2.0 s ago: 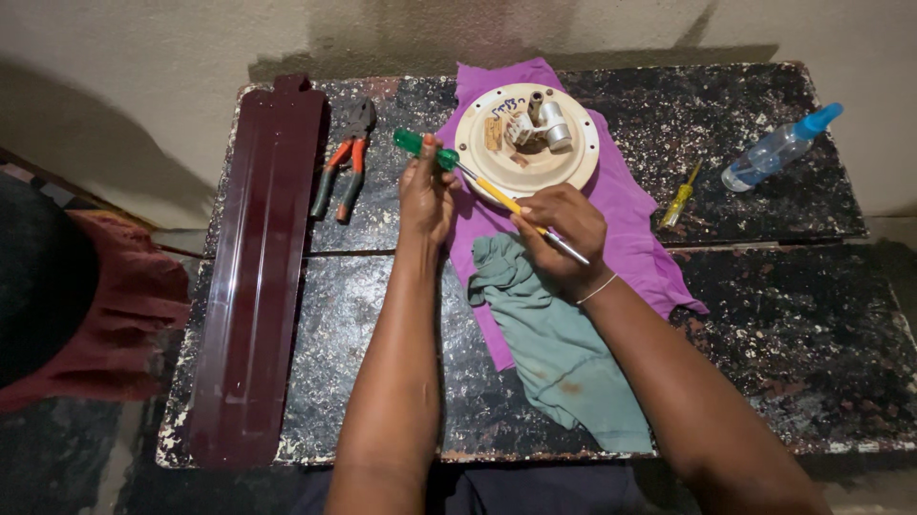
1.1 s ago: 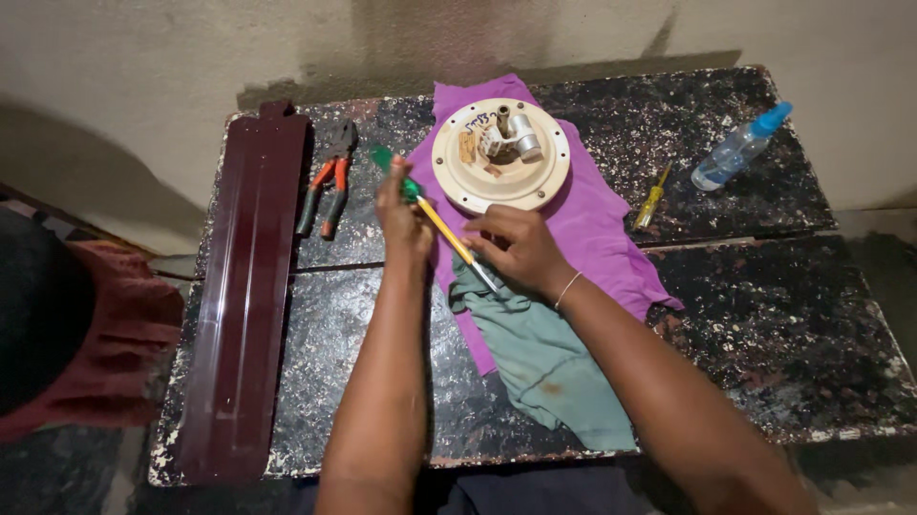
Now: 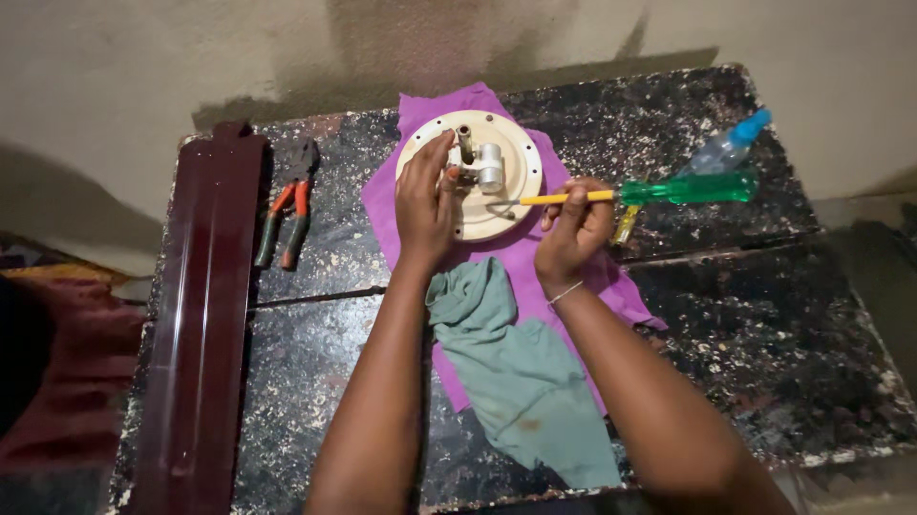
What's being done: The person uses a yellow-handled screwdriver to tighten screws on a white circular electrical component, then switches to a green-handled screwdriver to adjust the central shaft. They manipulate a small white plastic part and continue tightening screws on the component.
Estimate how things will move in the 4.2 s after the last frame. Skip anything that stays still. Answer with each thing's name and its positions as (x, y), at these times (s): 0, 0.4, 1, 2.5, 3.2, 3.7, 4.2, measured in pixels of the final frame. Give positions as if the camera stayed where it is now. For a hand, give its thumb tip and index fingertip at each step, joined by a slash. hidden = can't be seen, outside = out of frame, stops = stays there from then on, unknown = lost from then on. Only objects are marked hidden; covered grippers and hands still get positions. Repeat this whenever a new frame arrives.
green-handled screwdriver with yellow shaft: (616, 195) (604, 213) (558, 256) (506, 209) (514, 205) (512, 203) (506, 205)
right hand: (579, 187)/(571, 187) (573, 193)/(567, 186) (525, 221)/(526, 217) (472, 171)/(481, 162) (483, 160)/(503, 171) (484, 157)/(504, 170) (477, 165)/(496, 174)

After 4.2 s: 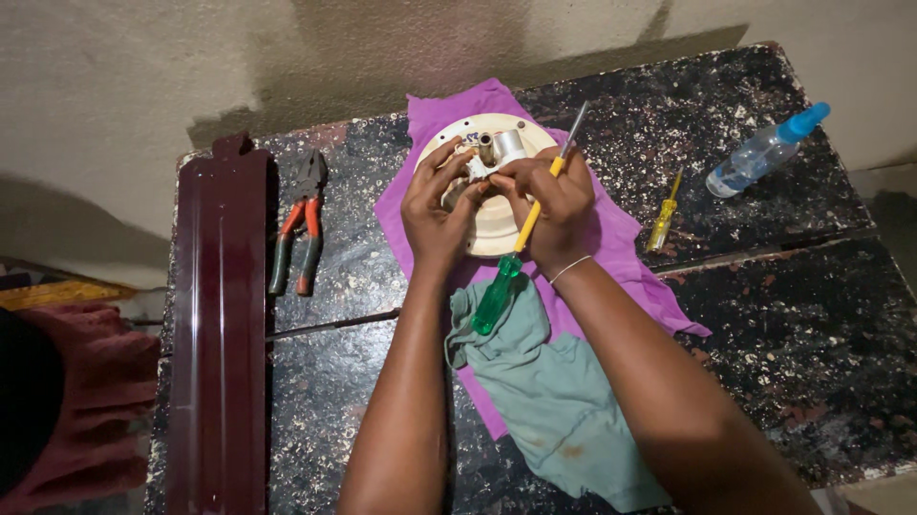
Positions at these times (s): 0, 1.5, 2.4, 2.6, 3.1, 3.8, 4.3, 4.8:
green-handled screwdriver with yellow shaft: (530, 222) (536, 214) (534, 214) (534, 214) (533, 218) (565, 250) (565, 256) (610, 259)
right hand: (496, 180)/(518, 190) (500, 174)/(511, 172) (500, 175)/(511, 177) (500, 173)/(509, 173) (505, 175)/(511, 177) (554, 192)/(529, 157) (521, 186)/(527, 169) (545, 194)/(546, 195)

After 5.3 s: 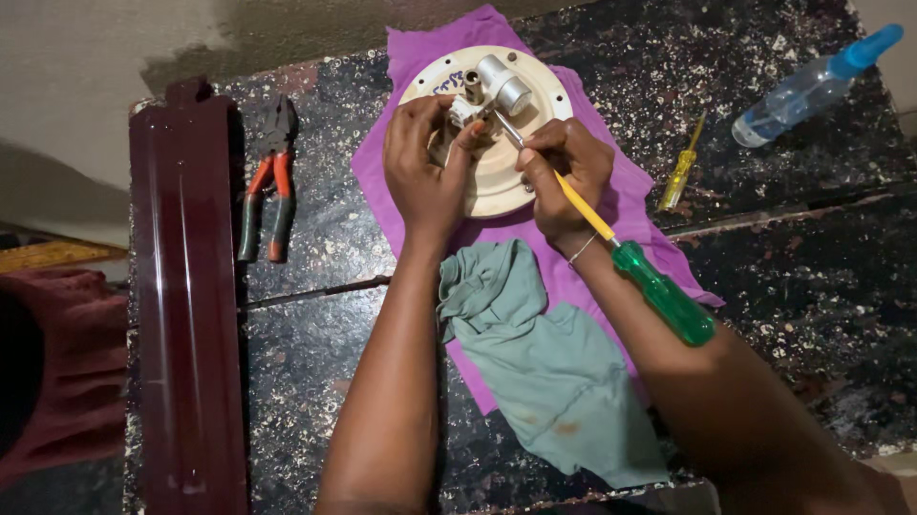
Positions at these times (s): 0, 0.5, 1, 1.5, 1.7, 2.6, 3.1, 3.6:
right hand: (529, 151)/(533, 150) (525, 154)/(527, 154) (523, 149)/(528, 148) (509, 151)/(511, 143) (508, 150)/(510, 144) (525, 146)/(513, 155) (508, 146)/(521, 146) (533, 139)/(545, 126)

